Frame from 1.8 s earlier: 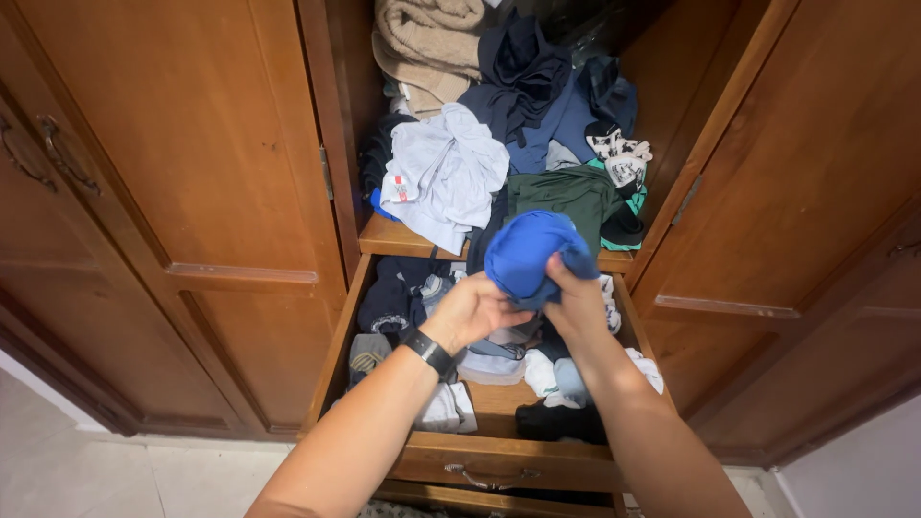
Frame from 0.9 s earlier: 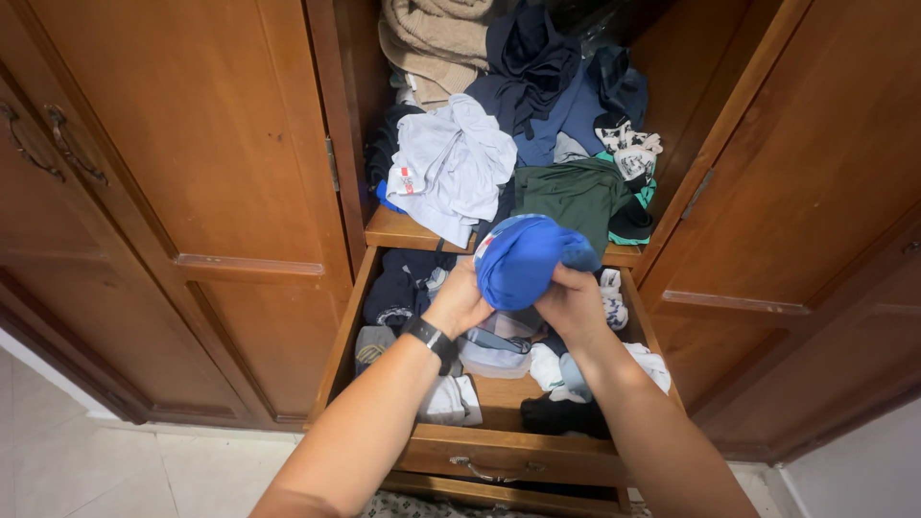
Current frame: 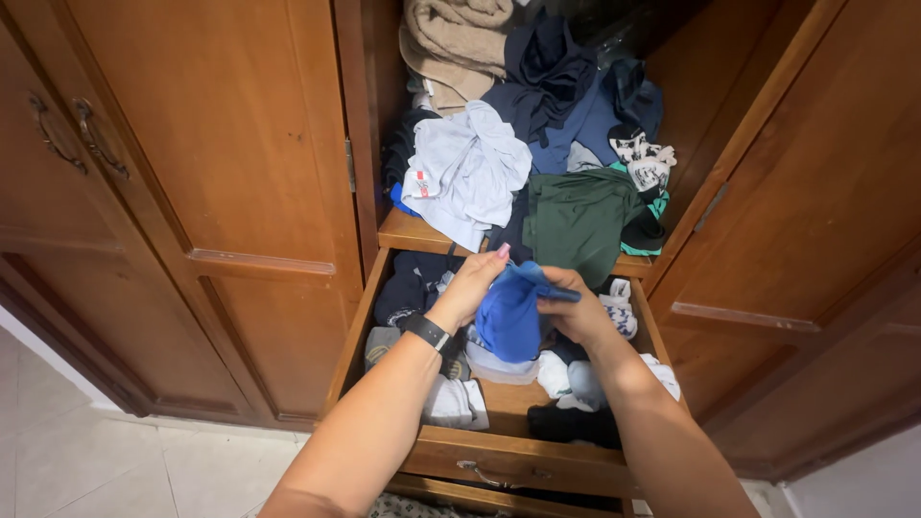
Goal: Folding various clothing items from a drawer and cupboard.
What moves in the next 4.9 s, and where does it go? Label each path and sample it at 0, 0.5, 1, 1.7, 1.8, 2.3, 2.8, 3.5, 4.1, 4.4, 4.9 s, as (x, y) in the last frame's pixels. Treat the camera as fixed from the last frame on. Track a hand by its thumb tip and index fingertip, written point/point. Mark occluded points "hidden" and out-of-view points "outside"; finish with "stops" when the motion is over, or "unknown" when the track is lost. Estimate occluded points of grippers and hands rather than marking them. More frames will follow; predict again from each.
blue boxer briefs: (512, 311) (520, 316) (521, 275) (525, 284) (519, 273) (520, 268) (575, 262) (503, 363) (520, 374) (513, 376) (507, 374)
left hand: (505, 253)/(510, 272) (511, 253)/(515, 272) (531, 288)/(517, 251) (518, 262)/(521, 259) (496, 245)/(505, 247) (499, 239)/(510, 241) (516, 336)/(503, 312) (494, 329)/(496, 311) (501, 390)/(511, 330) (495, 369)/(510, 321) (517, 379)/(520, 296)
right hand: (534, 304)/(523, 274) (537, 304)/(524, 285) (534, 274)/(532, 259) (545, 253)/(545, 267) (559, 248)/(567, 239) (542, 259)/(547, 245) (588, 256)/(578, 237) (505, 360)/(504, 345) (521, 378)/(527, 323) (518, 386)/(521, 335) (548, 331)/(543, 306)

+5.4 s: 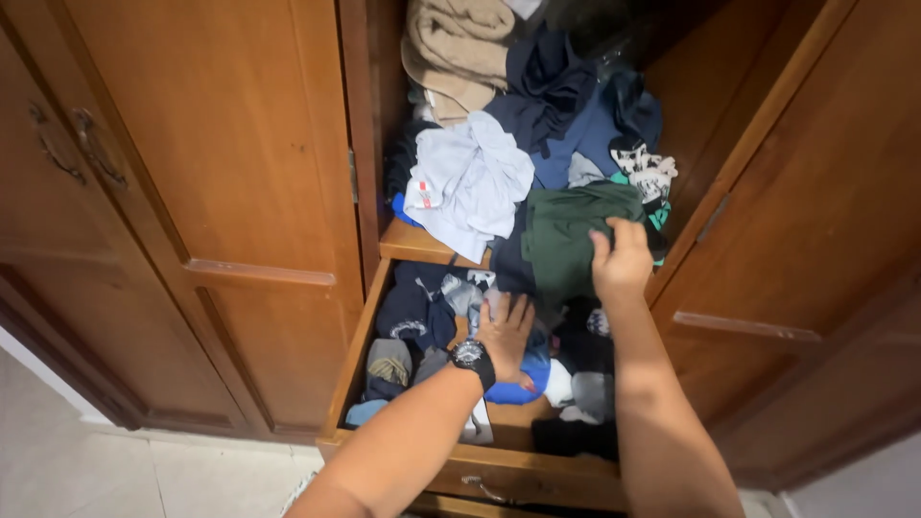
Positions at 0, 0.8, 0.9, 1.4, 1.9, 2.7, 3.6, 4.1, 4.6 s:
dark green boxer briefs: (573, 235) (607, 243) (579, 260) (513, 299) (497, 299) (499, 290) (504, 336) (523, 342) (507, 335)
left hand: (531, 388)/(527, 302) (548, 370)/(541, 293) (542, 319)/(541, 268) (508, 273)/(490, 242) (466, 233)/(472, 220) (451, 221)/(453, 220) (488, 246)/(503, 259) (496, 266)/(525, 271) (490, 256)/(498, 249)
right hand: (588, 236)/(609, 217) (665, 215)/(632, 199) (636, 218)/(632, 207) (529, 271)/(540, 233) (535, 293)/(519, 246) (542, 268)/(531, 252) (523, 287)/(520, 232) (547, 242)/(557, 245) (529, 249)/(551, 254)

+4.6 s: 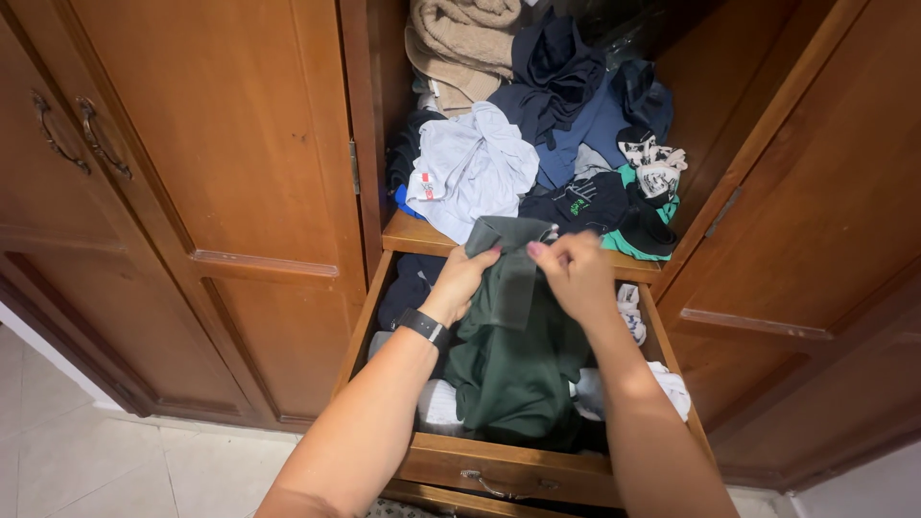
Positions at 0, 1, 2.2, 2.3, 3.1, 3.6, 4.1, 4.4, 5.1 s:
dark green boxer briefs: (515, 334) (515, 350) (522, 325) (520, 328) (513, 370) (503, 372) (498, 364) stops
left hand: (498, 252)/(507, 246) (515, 277)/(518, 236) (459, 240)/(470, 229) (460, 248)/(471, 236) (515, 328)/(528, 314) (513, 321)/(533, 306) (517, 304)/(529, 290) (524, 298)/(512, 266) (513, 303)/(503, 278)
right hand: (539, 246)/(561, 252) (558, 272)/(538, 244) (604, 254)/(602, 259) (598, 256)/(599, 264) (573, 301)/(560, 287) (557, 317)/(520, 304) (556, 291)/(534, 280) (546, 295)/(538, 276) (555, 301)/(555, 282)

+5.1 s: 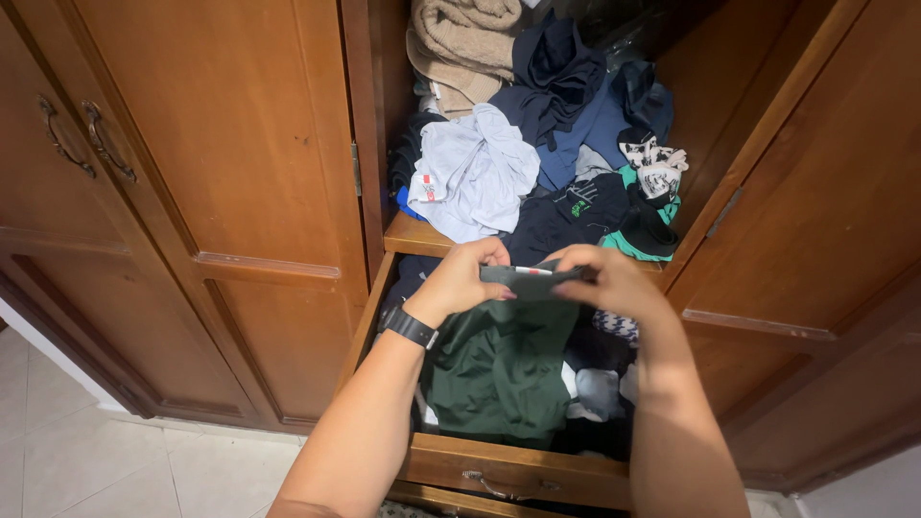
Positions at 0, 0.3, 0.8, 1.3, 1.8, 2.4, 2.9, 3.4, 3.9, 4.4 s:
left hand: (513, 300)/(504, 276) (506, 309)/(508, 282) (491, 305)/(497, 282) (466, 275)/(479, 269) (496, 270)/(506, 256) (517, 253)/(523, 280) (509, 255)/(511, 272) (510, 266)/(518, 265) (502, 292)/(521, 266) (512, 269)/(516, 238)
right hand: (555, 298)/(555, 279) (557, 295)/(565, 283) (535, 305)/(536, 288) (552, 275)/(548, 260) (520, 325)/(508, 310) (515, 302)/(523, 282) (540, 274)/(545, 266) (532, 283)/(544, 268) (562, 304)/(552, 228) (549, 286)/(554, 257)

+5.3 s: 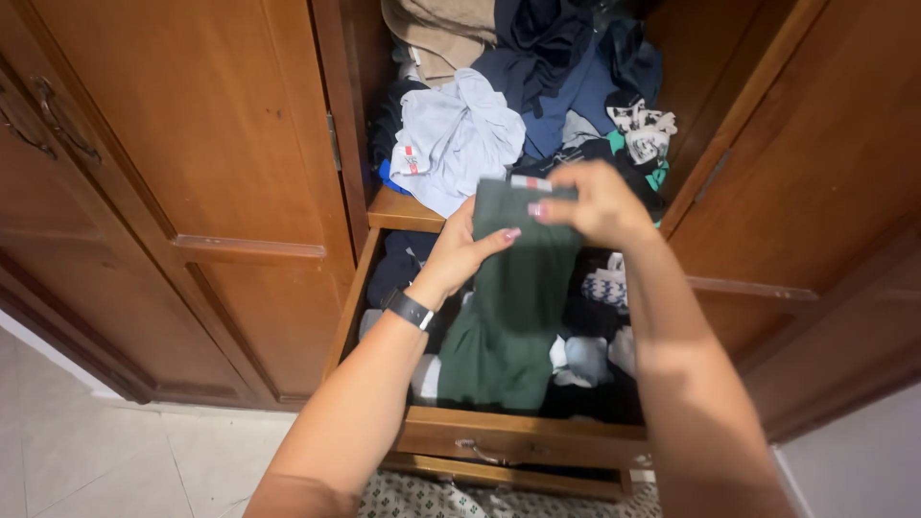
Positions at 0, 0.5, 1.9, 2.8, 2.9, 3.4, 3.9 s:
dark green boxer briefs: (512, 295) (567, 180) (527, 305) (512, 302) (517, 304) (539, 307) (541, 313)
left hand: (514, 235)/(513, 202) (506, 282)/(513, 221) (428, 262)/(443, 242) (456, 237)/(462, 258) (448, 236)/(451, 245) (457, 269)/(474, 249) (483, 288)/(479, 272)
right hand: (537, 216)/(543, 201) (639, 42)/(652, 24) (624, 305)/(590, 296) (618, 313)/(595, 303) (621, 318)/(600, 307) (630, 311)/(608, 299) (643, 301)/(618, 286)

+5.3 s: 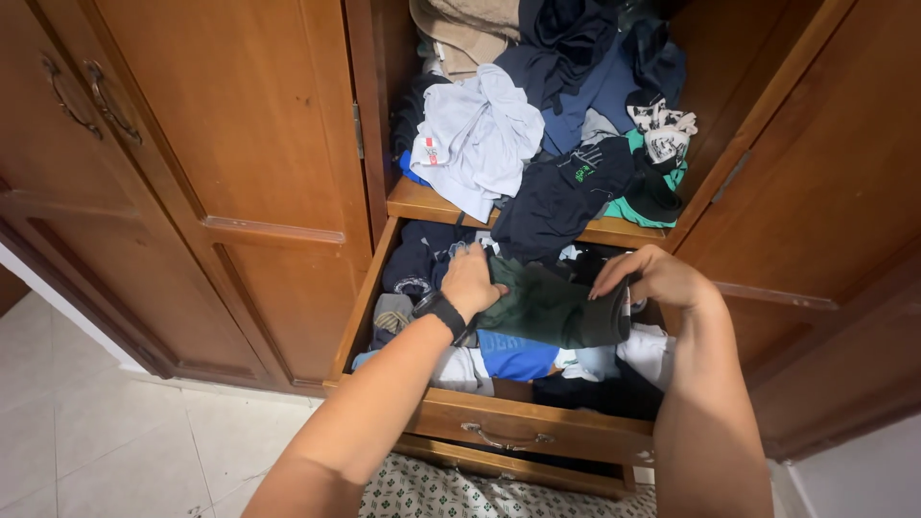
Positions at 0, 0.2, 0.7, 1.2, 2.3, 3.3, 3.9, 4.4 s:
dark green boxer briefs: (554, 307) (554, 306) (553, 303) (554, 302) (535, 288) (545, 260) (538, 255) (533, 254)
left hand: (507, 289)/(483, 260) (512, 293)/(479, 260) (517, 293)/(493, 266) (534, 265)/(538, 259) (513, 285)/(519, 262) (524, 261)/(509, 230) (536, 257)/(511, 254) (533, 257)/(510, 257)
right hand: (629, 306)/(601, 293) (625, 305)/(597, 294) (616, 303)/(593, 287) (586, 303)/(566, 286) (543, 288)/(536, 278) (540, 281)/(540, 255) (533, 266)/(546, 247) (546, 248)/(551, 251)

